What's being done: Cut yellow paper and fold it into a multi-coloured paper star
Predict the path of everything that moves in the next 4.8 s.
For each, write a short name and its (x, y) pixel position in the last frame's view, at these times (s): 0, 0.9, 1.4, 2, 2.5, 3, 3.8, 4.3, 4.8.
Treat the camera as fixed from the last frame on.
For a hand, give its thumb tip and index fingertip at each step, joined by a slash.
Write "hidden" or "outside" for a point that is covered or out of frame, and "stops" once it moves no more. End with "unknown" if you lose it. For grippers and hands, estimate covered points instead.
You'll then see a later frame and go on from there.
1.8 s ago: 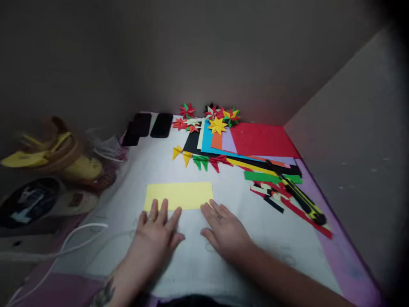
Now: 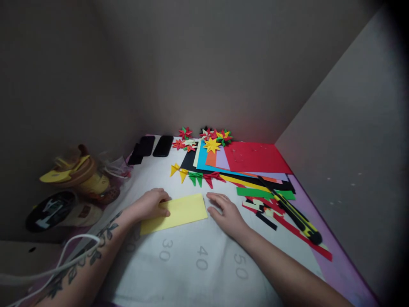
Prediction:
pale yellow paper sheet: (175, 212) (186, 208) stops
left hand: (169, 211)/(169, 206) (166, 218)/(172, 218) (168, 223)/(169, 223) (168, 220)/(169, 223) (166, 217)/(165, 223) (157, 217)/(155, 223) (153, 217)/(151, 221) (158, 223)/(176, 224) (156, 221)/(178, 222)
right hand: (210, 207)/(205, 196) (215, 211)/(209, 216) (202, 221)/(201, 224) (200, 218)/(200, 222) (202, 216)/(204, 221) (205, 215)/(207, 218) (213, 214)/(215, 215) (214, 214)/(213, 217) (213, 216)/(209, 217)

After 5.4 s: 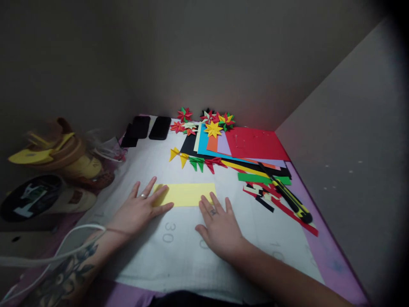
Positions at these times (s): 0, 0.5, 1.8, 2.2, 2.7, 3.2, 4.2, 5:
pale yellow paper sheet: (185, 194) (185, 195) (184, 197) (185, 197) (187, 197) (186, 197) (185, 197) (176, 189)
left hand: (151, 206)/(172, 205) (129, 219)/(143, 206) (161, 203)/(160, 208) (163, 206)/(178, 203) (167, 211)/(186, 210) (156, 211)/(175, 209) (163, 207)/(166, 207) (185, 200)/(183, 200)
right hand: (196, 225)/(198, 204) (222, 215)/(220, 199) (208, 201)/(210, 204) (207, 204)/(199, 204) (205, 209)/(191, 211) (213, 211)/(199, 209) (279, 192)/(281, 183) (209, 199)/(202, 193)

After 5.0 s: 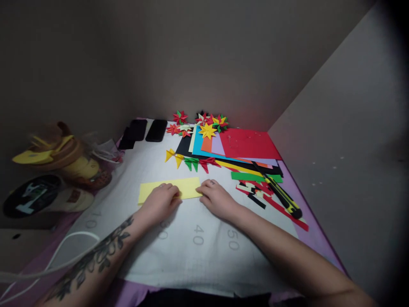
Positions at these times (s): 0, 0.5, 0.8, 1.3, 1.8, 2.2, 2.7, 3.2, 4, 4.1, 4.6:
left hand: (179, 199)/(177, 199) (182, 194)/(182, 199) (181, 193)/(181, 199) (182, 192)/(181, 195) (182, 194)/(181, 196) (181, 193)/(181, 196) (166, 194)/(164, 198) (151, 199)/(150, 203) (157, 216)/(162, 205) (159, 218)/(164, 204) (140, 220)/(145, 208)
right hand: (202, 197)/(196, 192) (199, 190)/(200, 195) (200, 190)/(200, 193) (199, 192)/(195, 191) (196, 200)/(189, 201) (211, 200)/(199, 197) (185, 221)/(184, 200) (179, 227)/(179, 200) (170, 232)/(165, 201) stops

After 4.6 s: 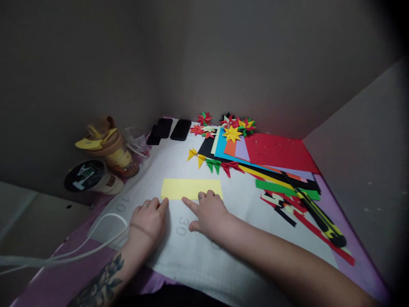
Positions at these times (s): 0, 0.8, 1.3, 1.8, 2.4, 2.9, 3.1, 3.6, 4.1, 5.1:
pale yellow paper sheet: (191, 189) (191, 188) (191, 188) (187, 181) (186, 181) (188, 181) (188, 182) (187, 183) (186, 183) (192, 182)
black and yellow utility knife: (318, 217) (318, 217) (309, 201) (285, 197) (248, 193) (249, 195) (247, 196) (247, 199) (245, 194) (238, 190)
left hand: (161, 211)/(167, 201) (157, 208)/(159, 206) (190, 201)/(193, 199) (193, 186)/(193, 189) (207, 187)/(201, 192) (208, 186)/(200, 191) (205, 188)/(200, 194) (201, 190)/(203, 195) (196, 190)/(196, 193) (198, 192)/(191, 199)
right hand: (189, 228)/(184, 198) (224, 219)/(226, 197) (296, 195)/(301, 186) (279, 190)/(269, 176) (253, 199)/(233, 189) (250, 201)/(234, 191) (246, 200)/(232, 190) (242, 202)/(230, 192) (244, 199)/(230, 189) (238, 196)/(225, 188)

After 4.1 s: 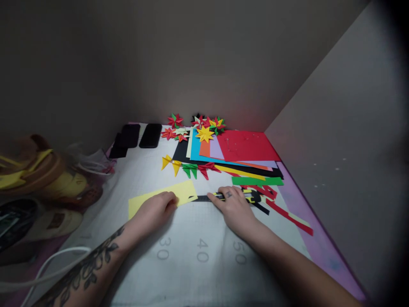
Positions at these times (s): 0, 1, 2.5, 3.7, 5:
pale yellow paper sheet: (163, 199) (168, 197) (169, 209) stops
black and yellow utility knife: (224, 197) (217, 194) (213, 194) (212, 202) (207, 210)
left hand: (175, 205)/(176, 207) (176, 208)/(170, 216) (165, 230)/(181, 218) (164, 227)/(169, 223) (159, 229)/(162, 231)
right hand: (224, 201)/(209, 194) (218, 200)/(205, 193) (213, 199)/(200, 195) (209, 206)/(199, 201) (203, 216)/(193, 211)

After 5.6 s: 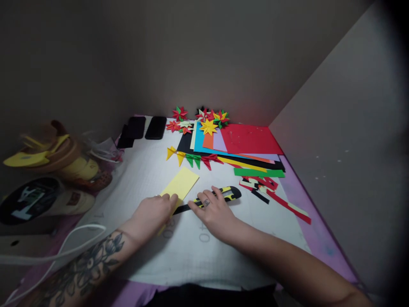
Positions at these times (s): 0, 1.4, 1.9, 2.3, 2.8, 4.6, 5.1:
pale yellow paper sheet: (174, 194) (174, 197) (175, 198) (173, 194) (172, 195) (163, 197) (163, 199)
black and yellow utility knife: (204, 201) (200, 213) (200, 226) (204, 222) stops
thin pale yellow paper strip: hidden hidden hidden hidden (188, 191) (234, 175) (234, 175)
left hand: (166, 211)/(173, 206) (155, 233)/(180, 205) (177, 199)/(180, 198) (182, 204)/(179, 209) (180, 208)/(181, 211) (164, 201)/(164, 179) (162, 199)/(164, 178)
right hand: (199, 209)/(190, 202) (195, 217)/(186, 210) (198, 228)/(184, 224) (208, 204)/(200, 198) (195, 182)/(191, 180) (212, 215)/(204, 201) unknown

